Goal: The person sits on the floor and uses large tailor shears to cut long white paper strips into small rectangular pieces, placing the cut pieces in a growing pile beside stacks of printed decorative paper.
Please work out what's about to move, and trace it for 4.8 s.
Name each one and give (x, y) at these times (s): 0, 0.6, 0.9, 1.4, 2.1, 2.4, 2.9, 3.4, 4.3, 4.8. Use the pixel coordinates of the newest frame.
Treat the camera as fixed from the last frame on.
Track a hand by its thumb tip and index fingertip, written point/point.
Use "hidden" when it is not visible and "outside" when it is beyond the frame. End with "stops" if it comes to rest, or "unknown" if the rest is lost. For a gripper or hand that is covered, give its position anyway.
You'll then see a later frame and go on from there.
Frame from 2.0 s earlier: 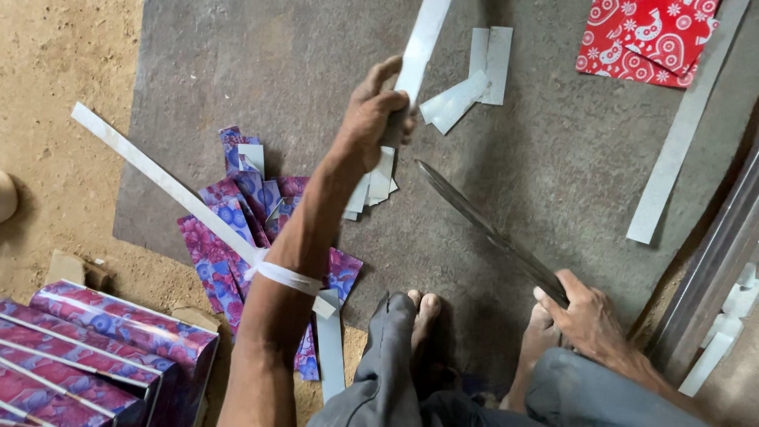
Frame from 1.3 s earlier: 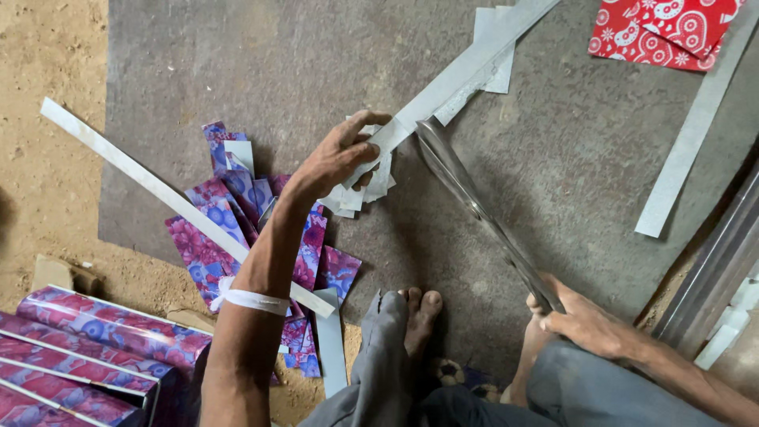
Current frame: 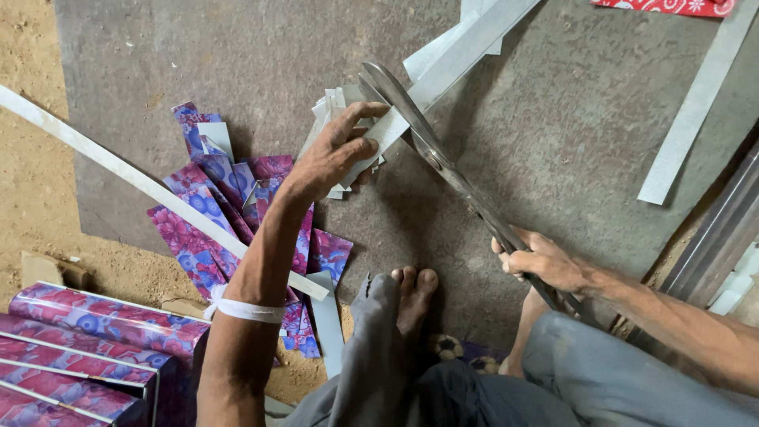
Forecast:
large metal shears: (467, 195) (466, 188) (464, 190) (461, 189) (476, 226) (484, 231) (498, 267) stops
long white strip: (457, 62) (465, 66) (475, 68) (494, 58) (494, 58) (494, 58) (494, 58) (518, 33) (277, 34) (428, 68)
small white rectangular pieces: hidden hidden hidden (387, 158) (328, 131) (322, 118) (488, 163) (486, 192) (400, 174) (460, 170)
left hand: (371, 149)/(386, 111) (377, 155)/(392, 119) (378, 153)/(392, 120) (378, 160)/(391, 128) (337, 140)/(321, 112) (321, 133)/(310, 130) (464, 141)/(458, 144) (425, 115)/(414, 97) (300, 126)/(304, 100) (433, 159)/(442, 150)
right hand: (510, 265)/(498, 256) (507, 264)/(490, 252) (505, 266)/(486, 254) (496, 256)/(489, 243) (511, 284)/(529, 257) (512, 284)/(532, 258) (480, 190)/(472, 178) (488, 198)/(485, 198) (419, 188)/(413, 164) (462, 191)/(456, 183)

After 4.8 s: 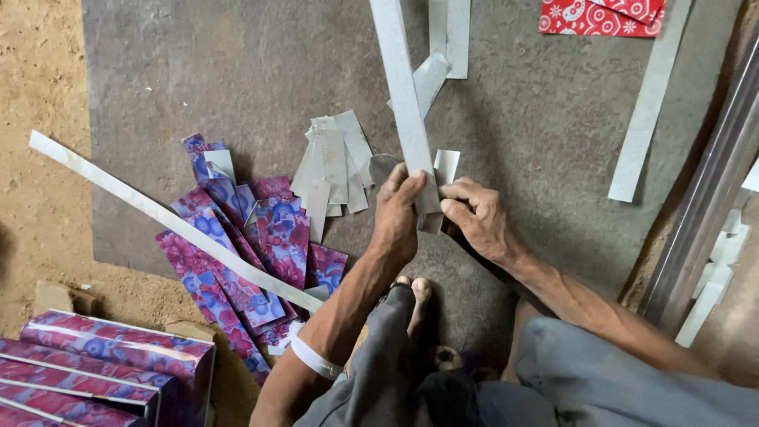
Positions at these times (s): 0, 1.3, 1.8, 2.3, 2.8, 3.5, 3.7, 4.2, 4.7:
large metal shears: (465, 243) (465, 243) (465, 243) (462, 229) (469, 210) (445, 193) (444, 194) (443, 196) (455, 201)
long white strip: (403, 95) (416, 103) (422, 104) (385, 80) (394, 68) (395, 77) (396, 80) (397, 84) (434, 85)
small white rectangular pieces: (442, 184) (432, 191) (432, 197) (352, 142) (345, 132) (344, 127) (346, 129) (347, 132) (365, 146)
left hand: (416, 175)/(424, 167) (424, 163)/(431, 165) (428, 167)/(434, 165) (359, 128)/(358, 112) (357, 118)/(357, 102) (348, 121)/(353, 105) (349, 123)/(355, 107) (351, 127)/(355, 112) (366, 136)/(369, 124)
right hand: (445, 203)/(441, 197) (449, 214)/(449, 189) (445, 241)/(448, 219) (506, 287)/(507, 258) (531, 289)/(539, 294) (483, 256)/(483, 254) (482, 258)/(483, 250) (476, 258)/(481, 256) (494, 264)/(492, 249)

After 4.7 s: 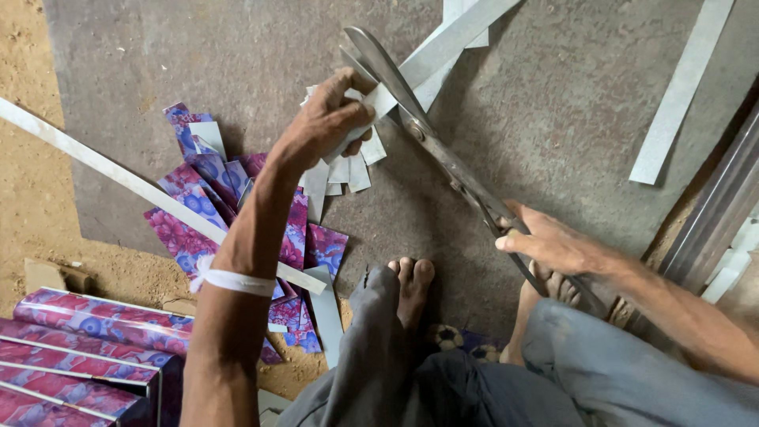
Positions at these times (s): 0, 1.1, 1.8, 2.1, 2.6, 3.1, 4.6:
large metal shears: (463, 178) (449, 186) (458, 190) stops
long white strip: (445, 45) (468, 55) (448, 70) (465, 63) (484, 31) (469, 78) (418, 120)
small white rectangular pieces: hidden (320, 153) (314, 161) (306, 164) (332, 175) (335, 146) (406, 159)
left hand: (367, 105)/(370, 90) (309, 139)/(307, 127) (294, 141)/(292, 140) (303, 145)/(313, 143) (318, 153)/(304, 137) (354, 171)/(335, 155) (397, 149)/(404, 147)
right hand: (500, 243)/(498, 227) (492, 249)/(511, 225) (507, 52)/(516, 20) (512, 88)/(533, 55) (517, 87)/(530, 68) (489, 135)/(492, 126) (446, 196)/(444, 179)

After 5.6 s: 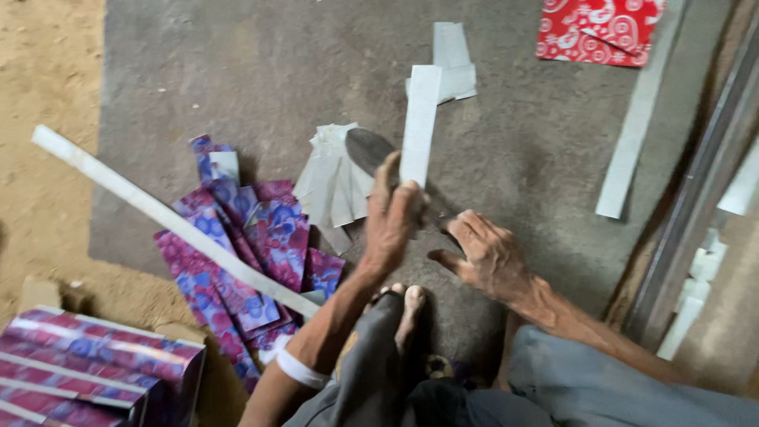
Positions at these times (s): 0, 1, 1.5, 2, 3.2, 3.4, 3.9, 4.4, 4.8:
large metal shears: (441, 216) (451, 204) (445, 199) (444, 195) (448, 194) (461, 226) (475, 233) stops
long white strip: (417, 136) (392, 119) (398, 117) (403, 113) (421, 112) stops
long white strip: (640, 101) (640, 101) (640, 101) (640, 101) (640, 101) (640, 101) (684, 68) (683, 34) (605, 222)
small white rectangular pieces: (412, 196) (365, 140) (370, 138) (372, 138) (329, 143) (327, 175) (336, 175) (321, 189) (260, 200)
left hand: (406, 185)/(403, 155) (359, 142)/(373, 121) (363, 144)/(377, 123) (364, 143)/(377, 123) (342, 153)/(337, 137) (346, 179)/(320, 155) (330, 195)/(316, 180) (319, 188)/(319, 172) (279, 200)/(265, 202)
right hand: (437, 257)/(451, 230) (496, 282)/(478, 249) (490, 277)/(482, 263) (488, 278)/(477, 268) (491, 270)/(497, 249) (500, 297)/(520, 271) (599, 170)/(647, 157) (598, 192)/(631, 186) (467, 243)/(477, 244)

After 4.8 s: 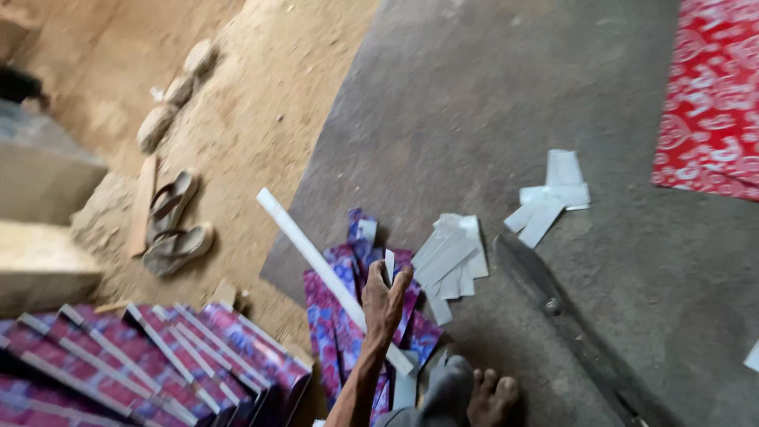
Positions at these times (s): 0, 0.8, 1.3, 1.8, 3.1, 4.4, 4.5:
long white strip: (752, 358) (546, 188) (530, 211) (541, 210) (543, 219) (539, 233) (540, 234)
long white strip: (332, 282) (337, 289) (320, 280) (458, 170) (544, 225) (542, 236) (545, 237)
small white rectangular pieces: (389, 268) hidden hidden (459, 241) (521, 274) (536, 319) (539, 317)
left hand: (404, 270)/(392, 270) (354, 284)/(331, 299) (345, 297)/(343, 301) (483, 262)/(483, 263) (545, 286)/(539, 258) (537, 310)/(529, 283) (539, 312)/(532, 286)
right hand: (580, 361)/(594, 366) (550, 304)/(556, 303) (527, 302)/(525, 289) (559, 330)/(552, 305) (554, 379)/(570, 345) (541, 380)/(551, 350) (543, 377)/(557, 355)

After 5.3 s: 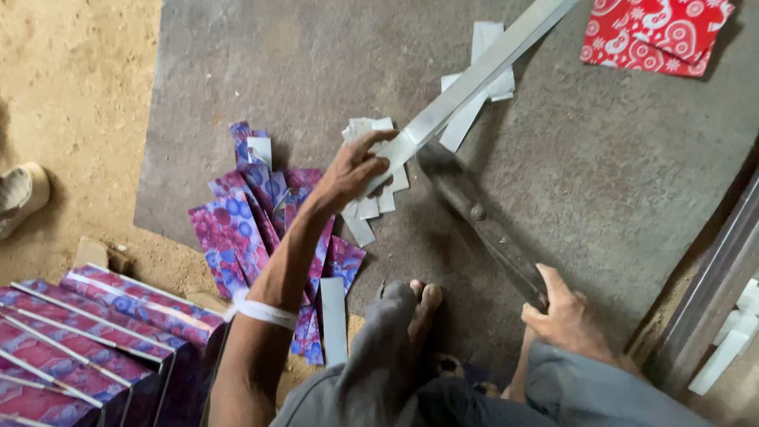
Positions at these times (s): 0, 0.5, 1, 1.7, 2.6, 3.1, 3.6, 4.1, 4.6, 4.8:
large metal shears: (492, 232) (499, 244) (484, 218) (481, 222) (476, 221) (470, 241) (496, 252) stops
long white strip: (474, 81) (486, 88) (492, 99) (491, 111) (514, 106) (514, 106) (514, 106) (537, 89) (533, 94) (526, 109)
long white strip: (478, 84) (490, 91) (497, 104) (495, 115) (516, 108) (516, 108) (516, 108) (539, 91) (535, 96) (528, 111)
small white rectangular pieces: (387, 161) (399, 156) (404, 168) (407, 177) hidden hidden hidden hidden hidden hidden
small white rectangular pieces: hidden hidden hidden hidden (398, 181) (344, 164) (471, 212) (518, 254) (518, 250) (523, 250)
left hand: (384, 165)/(395, 137) (394, 162)/(408, 137) (398, 172)/(415, 146) (400, 183)/(416, 157) (389, 182)/(398, 162) (336, 165)/(334, 161) (460, 197)/(460, 197) (469, 144)/(461, 129) (467, 143)/(457, 126) (478, 152)/(471, 150)
right hand: (531, 309)/(539, 270) (549, 335)/(539, 311) (517, 296)/(502, 258) (513, 299)/(508, 294) (497, 286)/(499, 278) (500, 297)/(518, 269) (517, 266)/(520, 247) (514, 253)/(509, 246) (510, 249)/(510, 251) (515, 254)/(531, 219)

